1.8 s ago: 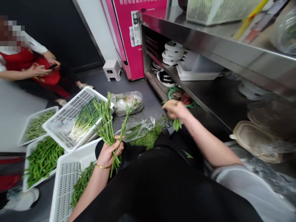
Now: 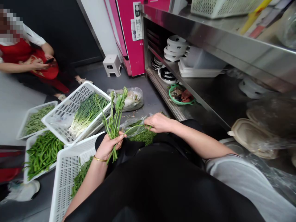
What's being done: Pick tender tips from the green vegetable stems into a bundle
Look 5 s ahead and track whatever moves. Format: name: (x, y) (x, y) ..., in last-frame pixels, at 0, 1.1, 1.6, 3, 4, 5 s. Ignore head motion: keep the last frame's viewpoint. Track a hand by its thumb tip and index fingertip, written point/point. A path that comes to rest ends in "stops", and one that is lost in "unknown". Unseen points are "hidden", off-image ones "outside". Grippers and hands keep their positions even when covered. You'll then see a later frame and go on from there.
bunch of green vegetable stems: (113, 126) (127, 125) (122, 126) (120, 128) (127, 127) (115, 128)
bundle of leafy green tips: (149, 128) (164, 126) (157, 125) (162, 127) (157, 127) hidden
left hand: (124, 136)/(125, 135) (135, 134)/(138, 134) (131, 136)/(133, 134) (131, 138)/(130, 139) (134, 139)/(139, 136) (127, 135)/(129, 135)
right hand: (148, 126)/(148, 126) (150, 114)/(151, 115) (146, 113)/(146, 114) (151, 113)/(151, 119) (145, 121)/(143, 121) unknown

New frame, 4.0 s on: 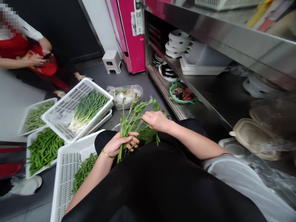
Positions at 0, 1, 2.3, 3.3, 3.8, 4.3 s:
bunch of green vegetable stems: (126, 126) (113, 127) (122, 126) (122, 126) (121, 126) (127, 126)
bundle of leafy green tips: (156, 126) hidden (153, 141) (99, 136) hidden hidden
left hand: (133, 138)/(138, 135) (126, 134)/(128, 134) (132, 137)/(131, 142) unknown

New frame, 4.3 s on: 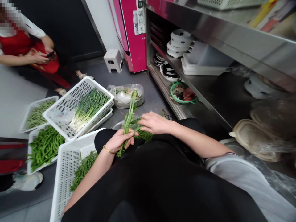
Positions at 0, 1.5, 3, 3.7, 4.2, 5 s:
bunch of green vegetable stems: (127, 125) (124, 127) (127, 128) (121, 129) (125, 127) (125, 128)
bundle of leafy green tips: hidden hidden hidden (165, 122) (145, 130) (151, 119)
left hand: (135, 134)/(138, 134) (133, 135)/(135, 138) (132, 137)/(138, 138) (129, 135)/(126, 137) (133, 133)/(131, 134) (131, 136)/(135, 135)
right hand: (143, 128)/(143, 126) (139, 132)/(144, 133) (143, 127)/(145, 127) (159, 110)/(159, 117) (141, 134)/(145, 134) (149, 124)/(146, 121)

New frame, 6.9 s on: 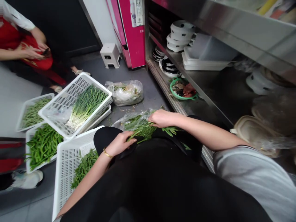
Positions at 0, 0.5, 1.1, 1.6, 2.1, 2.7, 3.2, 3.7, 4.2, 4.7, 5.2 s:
bunch of green vegetable stems: (135, 132) (130, 123) (114, 150) (111, 141) hidden hidden hidden hidden hidden hidden hidden
bundle of leafy green tips: (166, 129) (175, 126) hidden hidden hidden hidden hidden hidden hidden hidden hidden
clear plastic bag of greens: (135, 120) (135, 120) (135, 120) (135, 120) (135, 120) (130, 109) (132, 111) (132, 121) stops
single green stem: hidden hidden hidden hidden hidden hidden (142, 127) (147, 127) (149, 123) (145, 122) (139, 128)
left hand: (136, 141)/(138, 139) (128, 131)/(130, 135) (119, 140)/(124, 141) (108, 143)/(112, 147) (129, 131)/(133, 127) (122, 115)/(123, 115) (122, 116)/(124, 118) (141, 128)/(142, 129) (146, 130)/(143, 135) (135, 129)/(134, 134) (137, 130)/(135, 136)
right hand: (150, 126)/(152, 125) (156, 119)/(158, 123) (50, 146)/(59, 137) (111, 138)/(118, 139) (70, 115)/(73, 110) (145, 127)/(145, 126) (149, 124)/(149, 125) (151, 126)/(150, 127) (155, 115)/(155, 117) (158, 118)/(162, 123) (143, 130)/(146, 130)

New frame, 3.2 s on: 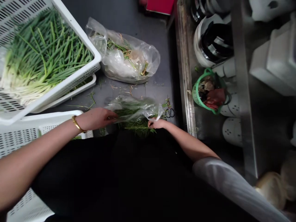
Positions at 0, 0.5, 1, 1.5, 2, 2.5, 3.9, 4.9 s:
clear plastic bag of greens: (135, 112) (130, 121) (130, 121) (130, 121) (130, 121) (130, 121) (130, 121) (127, 110)
single green stem: (139, 128) (153, 144) (165, 155) (168, 172) (151, 171) (135, 170) (130, 158) hidden
left hand: (117, 120)/(119, 120) (143, 145)/(144, 144) (156, 166)/(148, 168) (146, 180)/(138, 179) (147, 175)/(139, 177) (143, 166)/(144, 170) (124, 169)/(136, 157) (105, 94)/(106, 96)
right hand: (150, 128)/(149, 127) (159, 145)/(156, 145) (182, 150)/(177, 146) (200, 180)/(194, 177) (159, 181)/(159, 173) (137, 213)/(137, 176) (19, 158)/(39, 149) (126, 114)/(123, 108)

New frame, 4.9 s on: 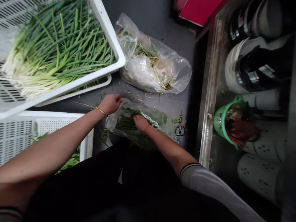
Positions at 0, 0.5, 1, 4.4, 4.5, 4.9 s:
clear plastic bag of greens: (139, 122) (134, 119) (136, 121) hidden hidden (145, 116)
thick bunch of long leafy stems: (131, 121) (131, 121) (133, 121) (152, 120) (153, 131) (229, 148)
left hand: (120, 100)/(120, 102) (122, 95)/(122, 98) (126, 97)/(125, 100) unknown
right hand: (135, 124)/(133, 116) (138, 128)/(140, 119) (140, 127)/(139, 122) (159, 123)/(155, 119) (161, 129)/(155, 126) (213, 119)/(210, 113)

